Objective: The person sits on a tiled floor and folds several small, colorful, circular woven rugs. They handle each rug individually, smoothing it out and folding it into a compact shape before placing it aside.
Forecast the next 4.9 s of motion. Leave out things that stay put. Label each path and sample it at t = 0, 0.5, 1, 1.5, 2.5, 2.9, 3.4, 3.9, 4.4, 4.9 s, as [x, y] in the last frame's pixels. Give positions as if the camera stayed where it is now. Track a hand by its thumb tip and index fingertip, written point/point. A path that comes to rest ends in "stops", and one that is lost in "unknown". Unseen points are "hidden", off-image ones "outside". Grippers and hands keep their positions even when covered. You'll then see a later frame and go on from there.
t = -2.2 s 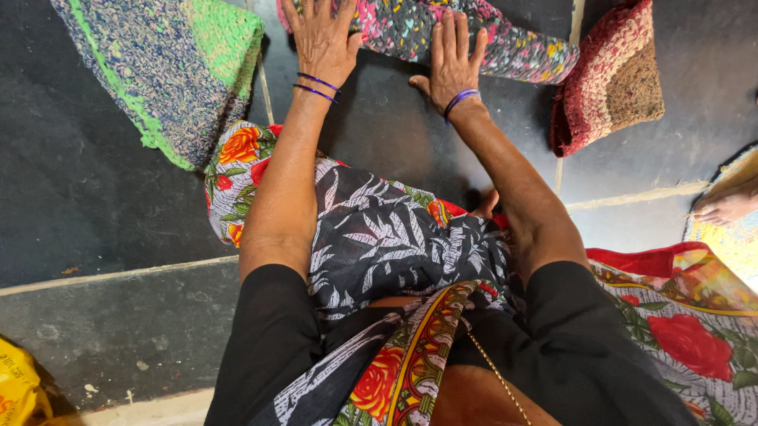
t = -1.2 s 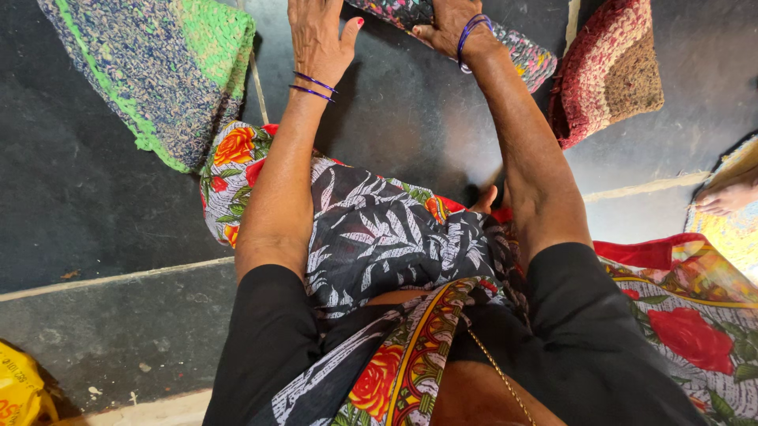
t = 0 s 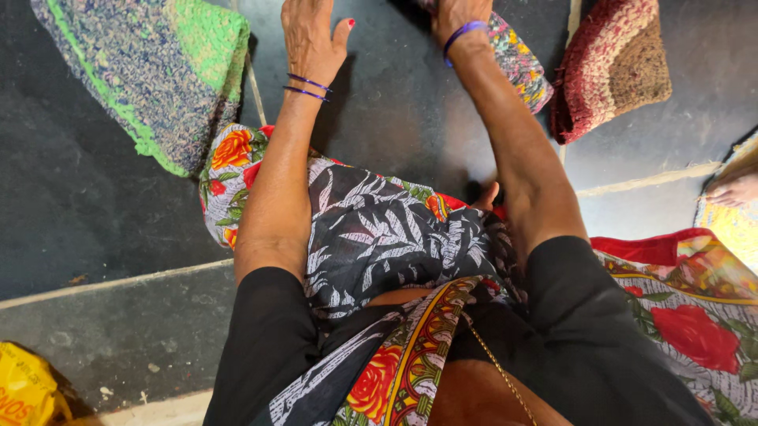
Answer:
dark multicolored speckled woven rug: [488, 49] [544, 69] [600, 87] [527, 74] stops
green and gray round woven rug: [154, 76] [154, 76] [154, 76] [149, 85] [417, 94] [389, 84] [378, 90] [377, 88] [434, 85] [378, 71]
left hand: [349, 23]/outside [348, 24]/outside outside [250, 41]/[186, 10] [309, 31]/outside [338, 95]/[312, 58] [338, 92]/[306, 63] [349, 72]/[316, 52] [373, 43]/[369, 27] [306, 96]/[272, 83]

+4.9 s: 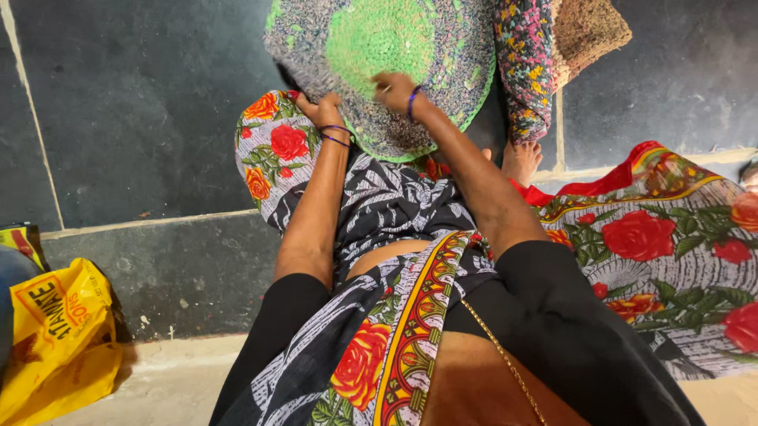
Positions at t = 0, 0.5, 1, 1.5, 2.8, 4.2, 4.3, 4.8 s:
green and gray round woven rug: [381, 50] [382, 52] [385, 51] [384, 41] outside [395, 35] [394, 37] [392, 30]
left hand: [332, 90]/[305, 82] [328, 77]/[302, 85] [329, 76]/[303, 88] [316, 68]/[312, 65] [379, 52]/outside [399, 88]/[390, 81] [397, 88]/[390, 83] [387, 79]/[381, 49]
right hand: [376, 92]/[371, 78] [431, 89]/[461, 56] [433, 88]/[463, 56] [410, 95]/[443, 51] [395, 97]/[415, 34] [413, 90]/[420, 67] [398, 106]/[404, 74] [409, 72]/[414, 43]

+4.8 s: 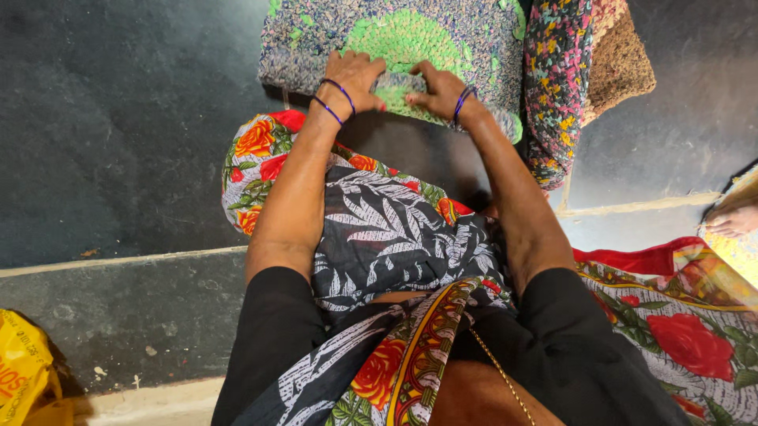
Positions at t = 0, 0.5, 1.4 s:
left hand: [384, 105]/[381, 71] [388, 98]/[376, 87] [380, 111]/[383, 80]
right hand: [407, 99]/[415, 67] [402, 132]/[412, 81] [404, 132]/[419, 89]

